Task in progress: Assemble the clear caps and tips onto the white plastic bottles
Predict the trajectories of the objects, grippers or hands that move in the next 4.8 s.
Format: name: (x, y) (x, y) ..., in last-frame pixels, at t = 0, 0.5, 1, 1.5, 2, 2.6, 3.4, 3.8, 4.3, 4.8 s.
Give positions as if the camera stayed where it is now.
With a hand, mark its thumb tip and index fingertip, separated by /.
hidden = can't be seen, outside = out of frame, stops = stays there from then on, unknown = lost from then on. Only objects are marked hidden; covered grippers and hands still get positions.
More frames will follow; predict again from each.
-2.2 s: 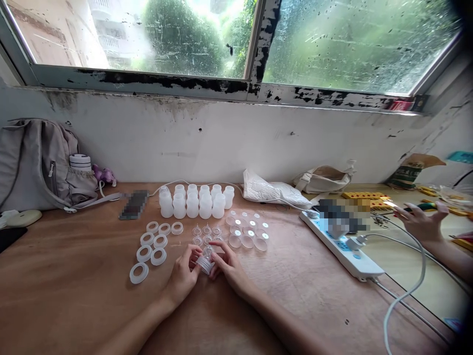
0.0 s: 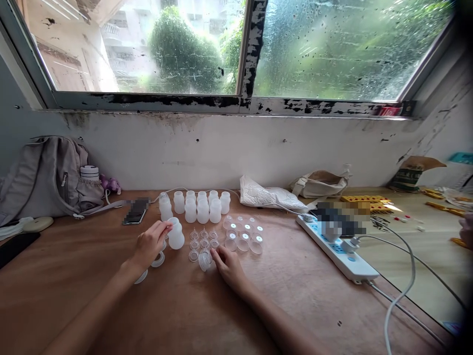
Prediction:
white plastic bottle: (176, 236) (177, 238) (178, 240) (189, 259) (188, 261) (189, 262) (188, 261) (189, 264) stops
left hand: (169, 229)/(173, 226) (172, 236)/(176, 228) (185, 243)/(182, 228) (191, 266)/(195, 248) (189, 269)/(194, 249) (189, 269)/(195, 249) (189, 269)/(195, 249) (190, 272)/(197, 251) (190, 274)/(198, 252) (191, 276)/(199, 253)
right hand: (212, 250)/(218, 262) (213, 250)/(218, 261) (216, 246)/(218, 255) (215, 248)/(214, 249) (213, 250)/(212, 251) (213, 250)/(213, 251) (214, 249)/(215, 256) (214, 249)/(218, 260) (214, 249)/(222, 265) (213, 250)/(221, 267)

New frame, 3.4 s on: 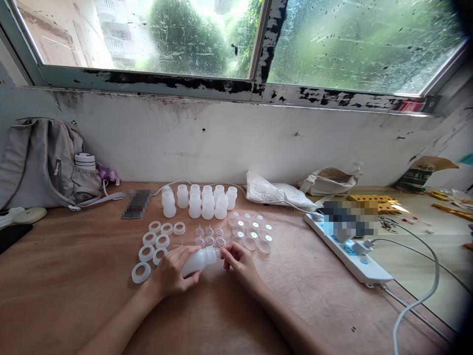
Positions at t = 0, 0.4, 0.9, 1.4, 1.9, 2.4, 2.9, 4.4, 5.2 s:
white plastic bottle: (195, 261) (196, 265) (197, 267) (197, 267) (198, 268) (205, 295) (202, 274) (212, 238) (183, 203)
translucent screw ring: (211, 255) (211, 258) (212, 260) (213, 261) (214, 261) (221, 266) (214, 245) (212, 234) (182, 190)
clear silicone nipple tip: (218, 253) (219, 256) (219, 258) (220, 259) (220, 259) (226, 258) (218, 236) (211, 232) (182, 185)
left hand: (196, 270)/(203, 249) (197, 273)/(204, 251) (197, 275)/(206, 253) (198, 277)/(206, 254) (200, 277)/(207, 253) (213, 287)/(223, 292) (211, 264)/(220, 263) (213, 234)/(213, 223) (185, 185)/(185, 188)
right hand: (223, 249)/(223, 256) (223, 249)/(226, 261) (223, 249)/(231, 266) (222, 251)/(230, 268) (222, 251)/(231, 262) (222, 270)/(209, 257) (209, 241)/(204, 230) (214, 245)/(209, 229) (229, 232)/(225, 227)

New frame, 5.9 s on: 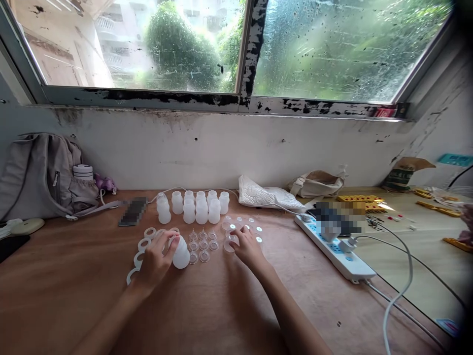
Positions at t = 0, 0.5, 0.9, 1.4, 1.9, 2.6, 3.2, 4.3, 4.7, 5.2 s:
white plastic bottle: (180, 253) (176, 256) (186, 265) (187, 265) (188, 266) (193, 278) (195, 280) (194, 267) (197, 273) (193, 258)
translucent screw ring: (177, 241) (175, 242) (195, 258) (196, 259) (199, 260) (205, 274) (207, 275) (198, 249) (194, 251) (189, 237)
clear silicone nipple tip: (176, 235) (175, 235) (201, 254) (201, 254) (204, 256) (211, 271) (212, 273) (200, 240) (191, 241) (185, 228)
clear dome cap: (232, 242) (227, 235) (212, 242) (204, 249) (205, 255) (213, 271) (213, 273) (200, 240) (191, 241) (185, 228)
left hand: (177, 240)/(179, 236) (184, 253)/(177, 229) (190, 270)/(195, 246) (194, 273)/(192, 250) (195, 274)/(193, 251) (199, 288)/(199, 263) (200, 289)/(202, 266) (195, 267)/(195, 249) (200, 270)/(193, 253) (191, 225)/(190, 224)
right hand: (232, 242)/(229, 236) (226, 235)/(228, 231) (217, 237)/(216, 234) (209, 244)/(211, 247) (207, 247)/(209, 251) (211, 244)/(213, 265) (210, 249)/(215, 266) (205, 252)/(201, 253) (203, 257)/(194, 251) (208, 249)/(200, 245)

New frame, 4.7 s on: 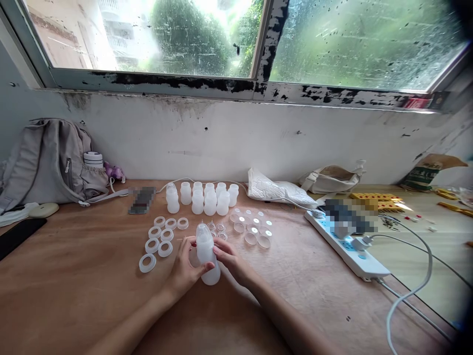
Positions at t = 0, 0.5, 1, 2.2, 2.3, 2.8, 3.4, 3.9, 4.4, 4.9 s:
white plastic bottle: (208, 262) (205, 248) (184, 204) stops
translucent screw ring: (205, 242) (200, 228) (184, 192) stops
clear silicone nipple tip: (202, 232) (198, 219) (185, 186) stops
clear dome cap: (202, 232) (198, 219) (184, 186) stops
translucent screw ring: (166, 248) (166, 248) (166, 248) (166, 248) (166, 248) (169, 251) (205, 245) (205, 247) (205, 248) (210, 255)
clear silicone nipple tip: hidden hidden (214, 246) (214, 246) (214, 246) (214, 245) (217, 237) (211, 245) (210, 246) (210, 252)
left hand: (211, 259)/(204, 243) (204, 216)/(201, 214) (191, 189)/(189, 186) (181, 237)/(184, 227) (175, 250)/(178, 238) (173, 252)/(173, 245) (207, 251)/(209, 236) (210, 252)/(210, 238) (209, 254)/(210, 240) (208, 253)/(209, 251)
right hand: (215, 248)/(205, 241) (219, 240)/(211, 236) (220, 237)/(217, 236) (219, 244)/(217, 240) (218, 247)/(215, 241) (216, 249)/(215, 245) (222, 242)/(218, 234) (219, 252)/(211, 240) (215, 244)/(212, 243) (214, 250)/(210, 248)

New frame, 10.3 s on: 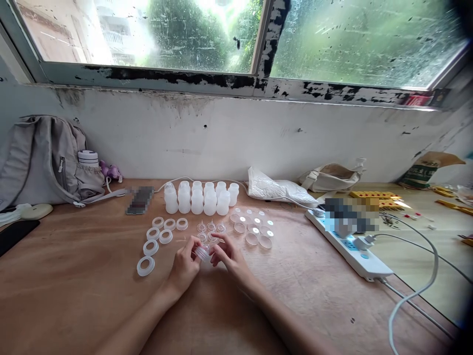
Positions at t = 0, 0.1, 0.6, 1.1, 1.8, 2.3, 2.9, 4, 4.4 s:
white plastic bottle: (197, 202) (197, 202) (197, 202) (198, 204) (187, 237) (199, 251) (202, 255) (202, 256) (203, 259)
translucent screw ring: (202, 253) (205, 256) (220, 242) (226, 244) (219, 250) (214, 241) (216, 244) (215, 247) (217, 251)
clear silicone nipple tip: (208, 246) (209, 252) (225, 238) (232, 241) (224, 245) (221, 239) (222, 240) (222, 242) (223, 247)
left hand: (203, 253)/(202, 251) (203, 253)/(205, 250) (205, 243)/(208, 232) (202, 199)/(199, 199) (192, 239)/(188, 229) (201, 256)/(204, 234) (205, 264)/(207, 243) (205, 265)/(208, 245) (205, 268)/(210, 248)
right hand: (214, 250)/(210, 241) (214, 248)/(212, 241) (229, 232)/(230, 242) (232, 229)/(236, 242) (224, 235)/(227, 243) (225, 237)/(224, 235) (224, 237)/(223, 239) (223, 238)/(226, 247) (223, 238)/(231, 252)

